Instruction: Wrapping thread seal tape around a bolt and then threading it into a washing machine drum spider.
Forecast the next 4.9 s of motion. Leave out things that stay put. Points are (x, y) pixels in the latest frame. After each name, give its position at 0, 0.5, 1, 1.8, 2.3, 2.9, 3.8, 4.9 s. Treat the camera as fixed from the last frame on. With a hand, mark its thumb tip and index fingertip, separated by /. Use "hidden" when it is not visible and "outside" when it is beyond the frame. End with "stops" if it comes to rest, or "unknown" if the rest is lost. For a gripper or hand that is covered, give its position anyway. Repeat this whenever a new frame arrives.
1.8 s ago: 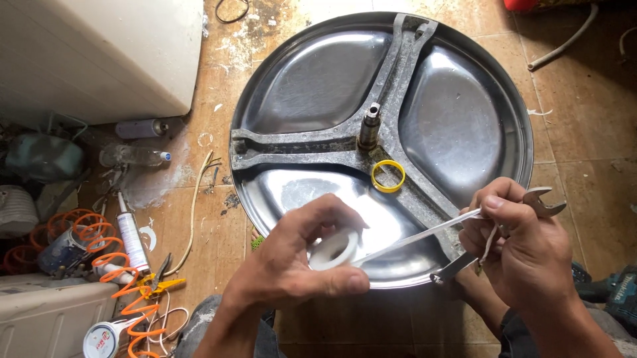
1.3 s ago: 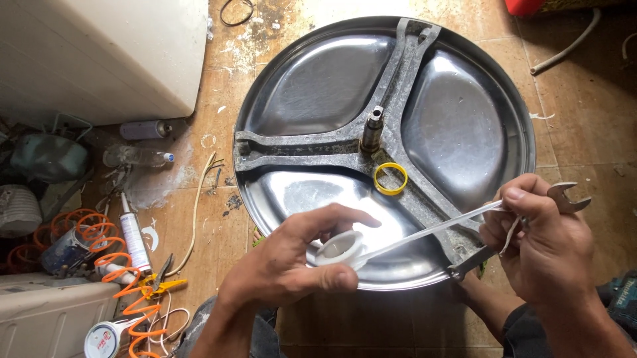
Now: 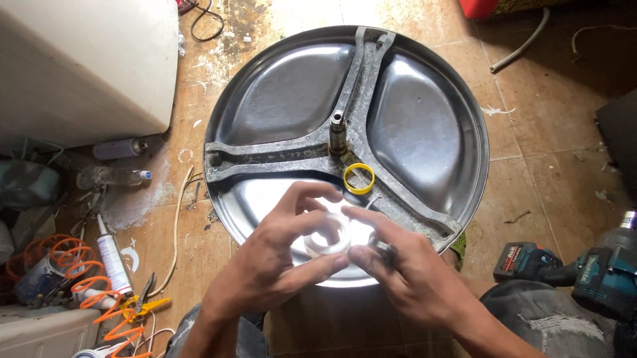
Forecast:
white thread seal tape roll: (326, 237) (316, 251) (330, 260) hidden hidden hidden hidden (323, 256)
steel open-end wrench: (383, 249) (401, 251) (408, 263) (410, 327) (410, 332) (421, 239) (425, 242) (404, 257)
small steel bolt: hidden hidden hidden hidden hidden hidden (360, 235) (355, 257)
left hand: (348, 259)/(338, 248) (338, 266)/(347, 243) (352, 261)/(345, 263) outside (326, 308)/(323, 310) (351, 214)/(349, 213) (357, 245)/(348, 242) (359, 273)/(340, 253)
right hand: (355, 251)/(343, 209) (357, 258)/(372, 270) (366, 258)/(381, 275) (390, 328)/(372, 284) (400, 341)/(383, 332) (389, 202)/(373, 204) (359, 253)/(369, 235) (366, 254)/(362, 255)

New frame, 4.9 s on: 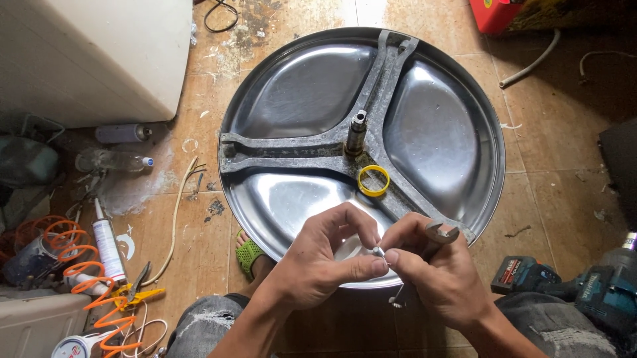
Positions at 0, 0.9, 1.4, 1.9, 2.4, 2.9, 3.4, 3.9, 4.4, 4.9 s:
white thread seal tape roll: (348, 250) (351, 248) (357, 243) (356, 241) (353, 242) (351, 240) (356, 247) (356, 238) stops
steel open-end wrench: (425, 257) (438, 267) (447, 257) (446, 250) (430, 257) (449, 273) (455, 252) (453, 244) (431, 257) (441, 276)
small steel bolt: (378, 253) (385, 259) (378, 242) (390, 232) (382, 239) (373, 236) (384, 238) (382, 231) (378, 240) (378, 243)
left hand: (385, 268)/(365, 248) (383, 265)/(372, 251) (379, 252)/(373, 237) (383, 245)/(387, 224) (390, 248)/(388, 233) (382, 245)/(378, 232) (385, 257)/(383, 232) (382, 244)/(384, 217) (383, 251)/(384, 233) (384, 253)/(379, 238)
right hand: (387, 251)/(382, 252) (402, 267)/(389, 254) (375, 256)/(385, 243) (393, 245)/(393, 229) (395, 237)/(380, 240) (378, 255)/(384, 235) (388, 248)/(391, 234) (386, 242)/(387, 227) (392, 244)/(378, 239) (380, 261)/(381, 233)

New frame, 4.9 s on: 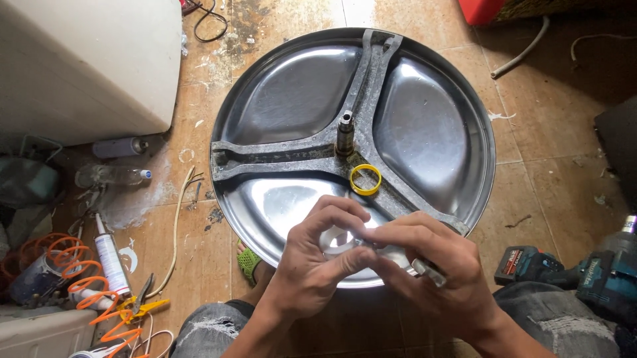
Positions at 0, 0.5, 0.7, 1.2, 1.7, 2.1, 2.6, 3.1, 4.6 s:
white thread seal tape roll: (337, 241) (351, 234) (348, 235) (355, 244) (356, 251) (334, 253) (355, 264) (368, 265) (340, 257)
steel open-end wrench: (428, 271) (449, 242) (443, 241) (437, 247) (434, 253) (417, 263) (426, 255) (443, 239) (432, 264)
small steel bolt: (364, 243) (378, 227) (373, 231) (373, 251) (385, 247) (363, 260) (374, 263) (382, 230) (371, 229)
left hand: (369, 252)/(365, 237) (369, 239)/(377, 220) (373, 240)/(372, 225) (385, 253)/(379, 222) (386, 254)/(386, 236) (365, 266)/(364, 260) (363, 243)/(365, 249) (366, 229)/(373, 230) (374, 241)/(374, 249)
right hand: (368, 261)/(367, 232) (383, 237)/(387, 227) (377, 239)/(380, 230) (386, 242)/(381, 243) (395, 239)/(408, 227) (379, 266)/(357, 250) (384, 265)/(378, 255) (394, 238)/(399, 224) (374, 241)/(382, 243)

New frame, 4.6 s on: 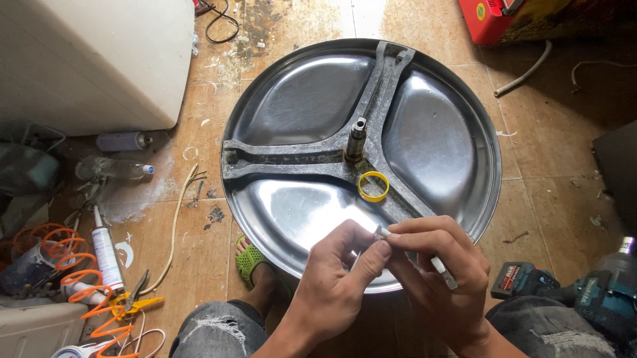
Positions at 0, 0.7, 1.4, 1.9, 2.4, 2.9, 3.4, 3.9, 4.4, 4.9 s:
white thread seal tape roll: (350, 261) (355, 267) (360, 274) hidden hidden hidden (351, 254) stops
steel open-end wrench: (442, 271) (441, 284) (435, 262) (440, 263) (442, 252) (441, 251) (426, 257) (431, 254) (427, 265) (425, 266)
small steel bolt: (382, 234) (381, 247) (382, 235) (382, 240) (383, 238) (379, 240) (383, 239) (376, 239) (372, 243) (377, 244)
left hand: (385, 246)/(384, 254) (374, 238)/(373, 265) (373, 240)/(383, 243) (380, 249)/(378, 246) (378, 251)/(378, 248) (373, 241)/(373, 240) (383, 248)/(384, 233) (373, 246)/(367, 245) (367, 243)/(369, 245) (373, 245)/(382, 239)
right hand: (385, 246)/(394, 248) (384, 259)/(383, 259) (381, 245)/(388, 236) (380, 252)/(392, 244) (383, 248)/(386, 242) (394, 249)/(394, 241) (394, 241)/(385, 263) (386, 249)/(387, 257) (371, 253)/(383, 251) (391, 245)/(383, 275)

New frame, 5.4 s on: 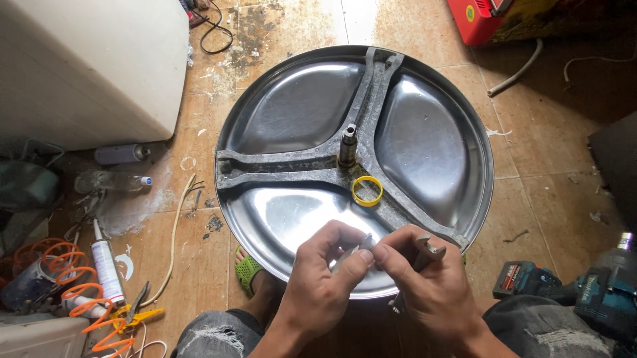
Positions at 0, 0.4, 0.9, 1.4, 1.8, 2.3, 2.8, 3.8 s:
right hand: (378, 249)/(376, 261) (369, 255)/(378, 265) (375, 251)/(373, 268) (377, 254)/(380, 269) (372, 257)/(382, 265) (379, 249)/(374, 274) (377, 255)/(377, 263) (380, 254)/(369, 246)

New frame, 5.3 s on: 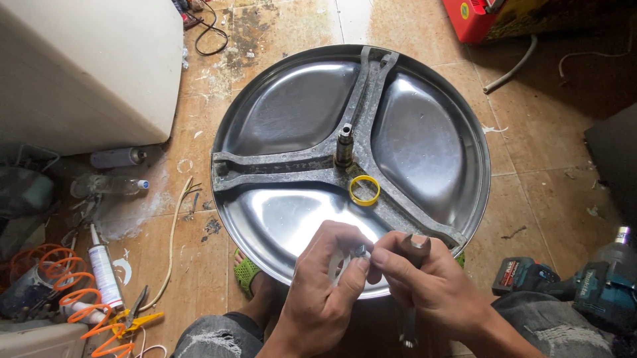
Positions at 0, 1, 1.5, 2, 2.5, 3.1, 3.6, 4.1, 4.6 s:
steel open-end wrench: (413, 273) (412, 270) (426, 263) (421, 280) (415, 267) (414, 268) (405, 261) (412, 260) (397, 273)
left hand: (365, 257)/(369, 257) (358, 253)/(364, 245) (364, 260)/(366, 252) (359, 260)/(360, 252) (363, 262)/(368, 253) (357, 263)/(359, 251) (360, 261)/(367, 252) (360, 272)/(362, 254) (354, 258)/(352, 255)
right hand: (375, 249)/(375, 277) (382, 249)/(372, 271) (373, 266)/(376, 272) (365, 264)/(374, 260) (376, 260)/(372, 278) (367, 267)/(372, 262) (367, 257)/(365, 273) (366, 256)/(368, 258) (356, 263)/(368, 258)

